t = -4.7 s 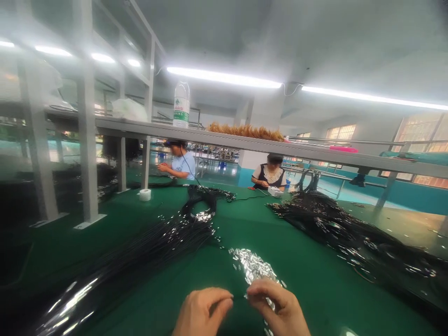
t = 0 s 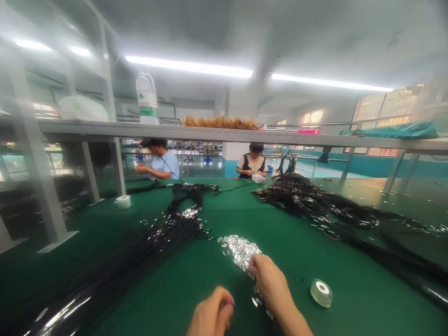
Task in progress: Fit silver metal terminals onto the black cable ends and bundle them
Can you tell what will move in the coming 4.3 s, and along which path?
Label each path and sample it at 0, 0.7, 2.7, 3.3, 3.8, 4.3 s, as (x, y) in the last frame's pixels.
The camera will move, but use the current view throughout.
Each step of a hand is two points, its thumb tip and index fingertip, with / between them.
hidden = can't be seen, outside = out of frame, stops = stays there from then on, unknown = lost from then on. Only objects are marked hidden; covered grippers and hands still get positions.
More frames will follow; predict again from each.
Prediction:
thin black cable: (234, 306) (236, 275) (240, 282) (238, 269) (229, 271) (231, 274)
left hand: (225, 298)/(232, 298) (234, 276)/(236, 282) (240, 284)/(237, 287) (232, 271)/(237, 274) (228, 271)/(230, 286) (230, 274)/(232, 287)
right hand: (257, 269)/(250, 273) (253, 272)/(244, 273) (244, 269)/(248, 262) (248, 272)/(245, 272) (252, 271)/(241, 270) (245, 262)/(243, 262)

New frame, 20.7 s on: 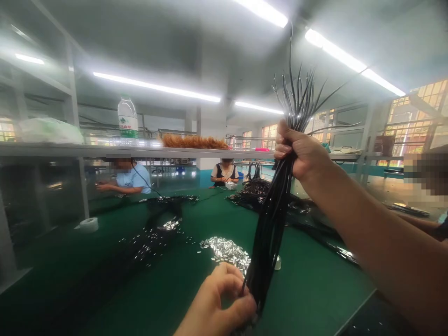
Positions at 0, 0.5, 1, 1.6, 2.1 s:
bundle of black cables: (273, 215) (273, 214) (267, 202) (272, 205) (280, 208)
right hand: (269, 123)/(289, 135) (270, 117)/(290, 132) (270, 129)/(281, 123) (275, 146)/(282, 124) (284, 121)/(296, 124)

